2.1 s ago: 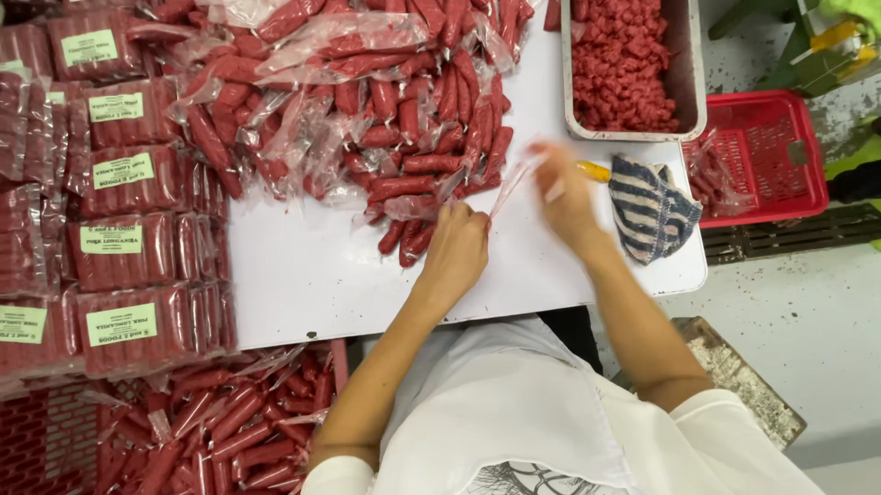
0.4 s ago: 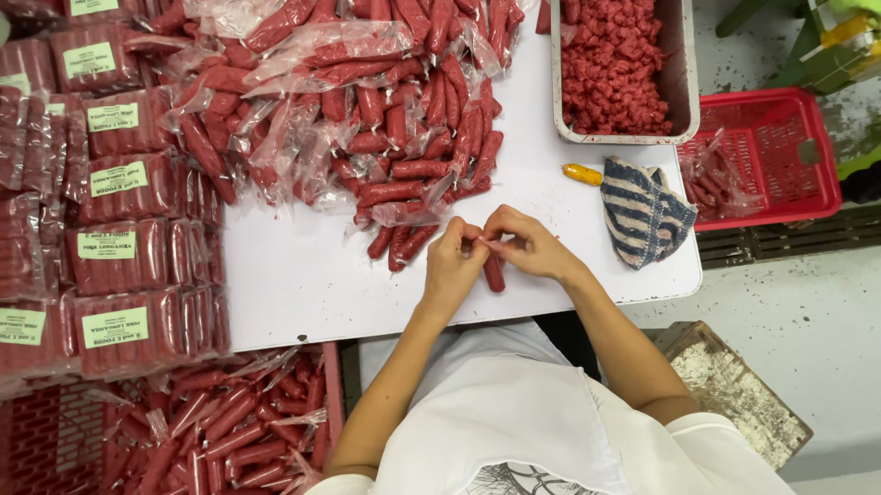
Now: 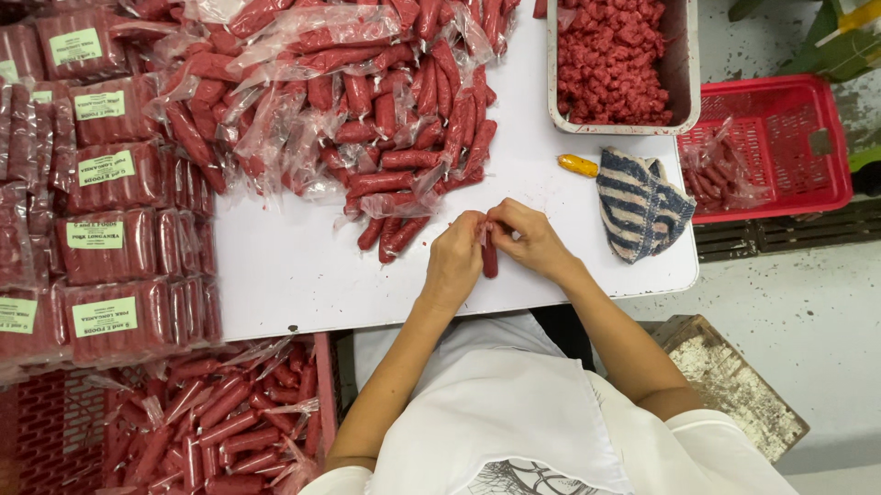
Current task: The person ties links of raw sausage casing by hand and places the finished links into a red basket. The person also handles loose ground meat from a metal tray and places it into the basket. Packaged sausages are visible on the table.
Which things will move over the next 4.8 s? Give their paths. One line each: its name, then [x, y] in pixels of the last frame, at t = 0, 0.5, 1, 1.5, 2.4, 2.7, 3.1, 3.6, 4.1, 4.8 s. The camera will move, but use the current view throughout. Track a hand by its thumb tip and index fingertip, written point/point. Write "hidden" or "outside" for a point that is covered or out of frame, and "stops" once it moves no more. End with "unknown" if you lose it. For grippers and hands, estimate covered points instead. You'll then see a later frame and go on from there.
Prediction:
red sausage link in clear casing: [489, 254] [485, 232] [274, 341] hidden hidden hidden hidden hidden hidden hidden
red sausage link in clear casing: [392, 205] [392, 205] [392, 205] [392, 205] [392, 205] [392, 205] [387, 209] [378, 216] [425, 227] [423, 226]
left hand: [481, 227]/[482, 226] [490, 218]/[492, 220] [285, 325]/[287, 318] [352, 260]/[346, 247] [370, 240]/[371, 226] [374, 253]/[377, 236] [371, 201]/[369, 184] [370, 215]/[372, 207] [430, 212]/[436, 201] [417, 212]/[432, 214]
right hand: [489, 226]/[481, 220] [516, 176]/[513, 181] [571, 4]/[570, 7] outside [576, 3]/outside [599, 37]/[568, 29] [627, 88]/[622, 77] [384, 243]/[369, 188] [432, 212]/[398, 198] [420, 227]/[395, 204]

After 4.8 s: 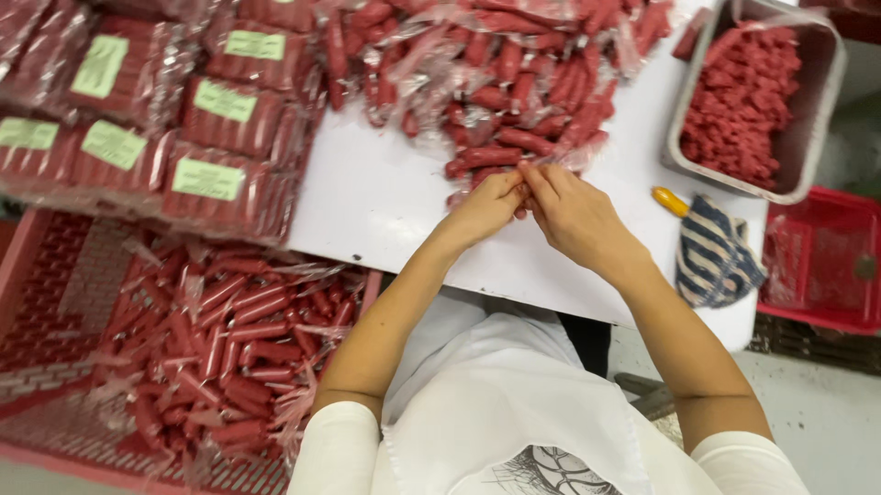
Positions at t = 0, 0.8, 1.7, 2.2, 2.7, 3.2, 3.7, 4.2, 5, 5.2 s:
red sausage link in clear casing: [522, 203] [588, 241] [562, 227] [547, 228] [535, 242] [554, 262] [509, 253] hidden hidden hidden
red sausage link in clear casing: hidden [554, 176] [554, 176] [554, 176] [554, 176] [554, 176] [554, 176] [554, 174] [543, 217] [582, 217]
left hand: [531, 186]/[543, 193] [638, 208]/[628, 220] [551, 241]/[548, 234] [550, 227]/[549, 222] [527, 227]/[528, 229] [562, 258]/[554, 252] [515, 234]/[522, 237] [485, 244]/[484, 223] [546, 210]/[554, 212] [598, 202]/[593, 218]
right hand: [535, 200]/[525, 169] [694, 180]/[706, 181] [555, 252]/[559, 249] [560, 221]/[553, 230] [540, 230]/[535, 220] [563, 231]/[560, 235] [555, 182]/[551, 185] [580, 181]/[585, 184] [554, 213]/[558, 192] [603, 214]/[609, 216]

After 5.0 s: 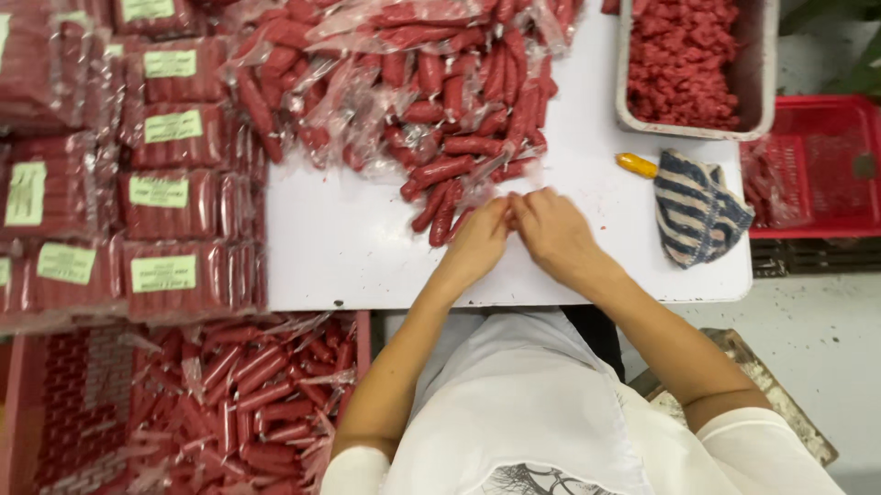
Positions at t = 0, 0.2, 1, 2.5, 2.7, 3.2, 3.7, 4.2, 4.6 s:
red sausage link in clear casing: [511, 216] [550, 207] [489, 264] [537, 256] [550, 257] [517, 251] [528, 263] [543, 255] [438, 300]
left hand: [507, 216]/[517, 214] [556, 197]/[556, 212] [505, 230]/[520, 241] [567, 246]/[566, 240] [574, 246]/[573, 245] [534, 229]/[537, 231] [568, 254]/[573, 249] [567, 249]/[572, 241] [468, 290]/[471, 283]
right hand: [515, 217]/[513, 195] [565, 205]/[572, 206] [698, 88]/[695, 54] [577, 246]/[571, 252] [590, 247]/[590, 229] [546, 229]/[538, 221] [557, 240]/[552, 237] [586, 214]/[587, 218] [516, 228]/[516, 230]

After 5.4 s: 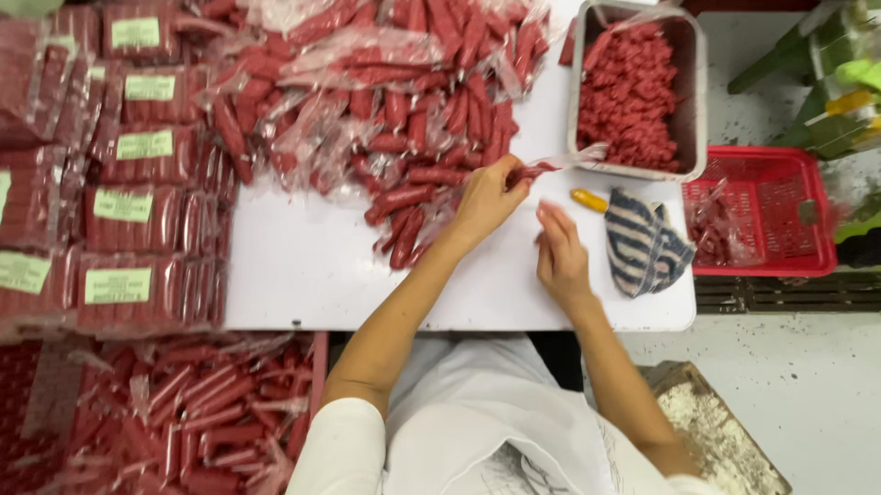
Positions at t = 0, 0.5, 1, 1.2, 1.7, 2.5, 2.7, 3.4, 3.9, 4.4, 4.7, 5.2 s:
red sausage link in clear casing: [520, 176] [474, 277] [548, 224] [518, 258] [446, 321] [500, 267] [470, 215] [525, 259] [480, 258] [521, 251] [497, 261] hidden
red sausage link in clear casing: [478, 194] [478, 194] [478, 194] [478, 194] [478, 194] [478, 194] [478, 194] [478, 194] [478, 194] [478, 194] [478, 194] [455, 188]
left hand: [530, 186]/[525, 173] [495, 245]/[501, 260] [549, 213]/[549, 226] [546, 224]/[546, 243] [467, 282]/[456, 317] [503, 268]/[507, 264] [463, 247]/[460, 241] [515, 254]/[511, 253] [482, 240]/[479, 241] [523, 245]/[516, 246] [499, 251]/[507, 252] [365, 274]/[367, 243]
right hand: [545, 229]/[540, 208] [505, 212]/[492, 208] [562, 221]/[566, 215] [541, 239]/[558, 233] [550, 197]/[553, 203] [539, 239]/[525, 227] [474, 254]/[475, 249] [532, 248]/[528, 235] [490, 242]/[483, 236] [531, 233]/[529, 237] [518, 202]/[520, 203] [466, 197]/[465, 193]

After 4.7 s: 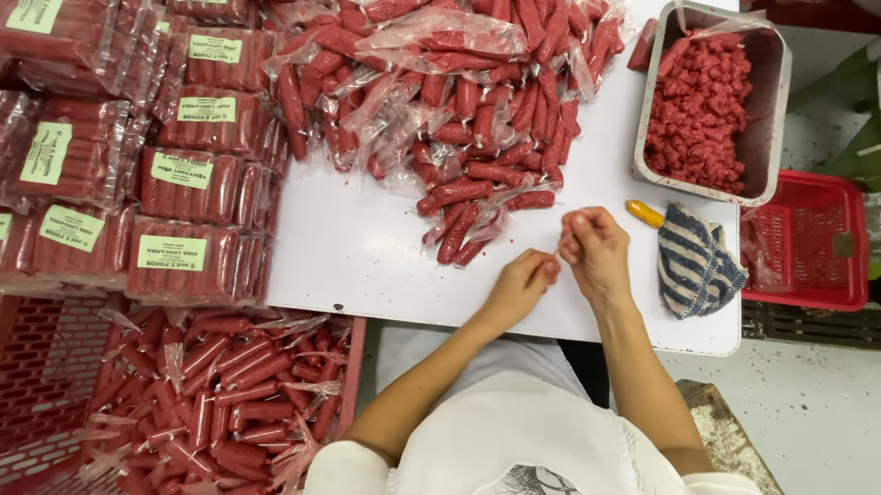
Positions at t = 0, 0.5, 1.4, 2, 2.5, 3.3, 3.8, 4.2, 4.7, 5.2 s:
red sausage link in clear casing: [530, 201] [512, 193] [512, 244] [548, 270] [559, 270] [533, 259] [562, 257] [460, 278] hidden hidden
red sausage link in clear casing: hidden hidden hidden hidden hidden hidden hidden [529, 203] [510, 233] [537, 266]
left hand: [551, 262]/[557, 265] [422, 274]/[428, 243] [526, 239]/[521, 243] [559, 267]/[559, 257] [561, 279]/[561, 270] [527, 253]/[531, 258] [564, 256]/[565, 252] [477, 280]/[476, 278] [498, 217]/[500, 207] [547, 259]/[547, 268]
right hand: [576, 215]/[577, 216] [522, 204]/[522, 199] [562, 220]/[525, 189] [562, 283]/[568, 284] [575, 267]/[562, 261] [537, 260]/[533, 251] [574, 239]/[569, 245] [546, 194]/[539, 197] [520, 252]/[523, 239] [565, 241]/[556, 237]

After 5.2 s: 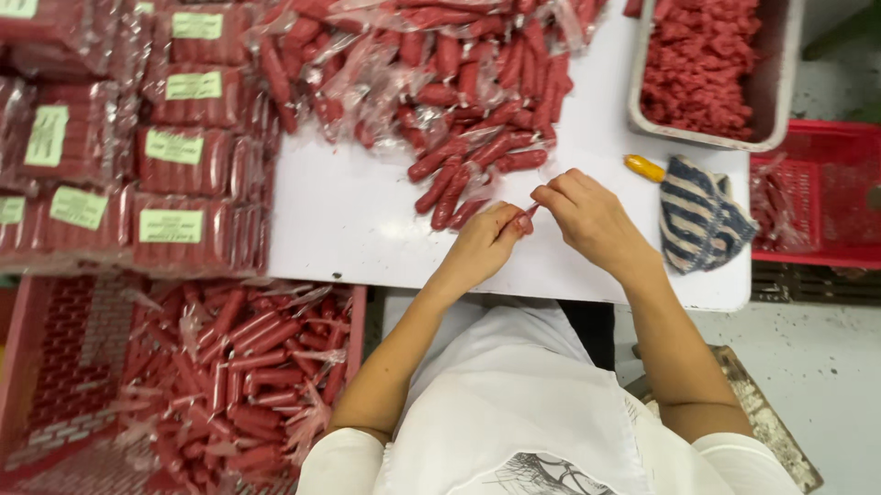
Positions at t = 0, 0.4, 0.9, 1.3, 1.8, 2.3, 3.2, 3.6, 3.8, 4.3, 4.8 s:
red sausage link in clear casing: [518, 226] [472, 226] [550, 234] [466, 244] [528, 177] [542, 214] [549, 232] [530, 223] [528, 236] [505, 246] hidden
red sausage link in clear casing: [522, 161] [522, 161] [522, 161] [522, 161] [522, 161] [522, 161] [522, 161] [522, 161] [522, 161] [522, 161] [511, 194]
left hand: [527, 218]/[529, 228] [486, 197]/[499, 201] [588, 193]/[566, 208] [486, 212]/[473, 225] [542, 192]/[543, 186] [552, 213]/[552, 200] [550, 212]/[546, 211] [522, 214]/[526, 214] [538, 237]/[528, 233] [515, 235]/[520, 236] [502, 213]/[487, 173]
right hand: [544, 198]/[535, 194] [496, 207]/[471, 176] [585, 202]/[602, 194] [679, 99]/[661, 112] [559, 199]/[541, 167] [564, 214]/[561, 215] [555, 223]/[551, 212] [536, 213]/[529, 211] [541, 204]/[533, 212] [561, 175]/[554, 178] [539, 183]/[520, 172]

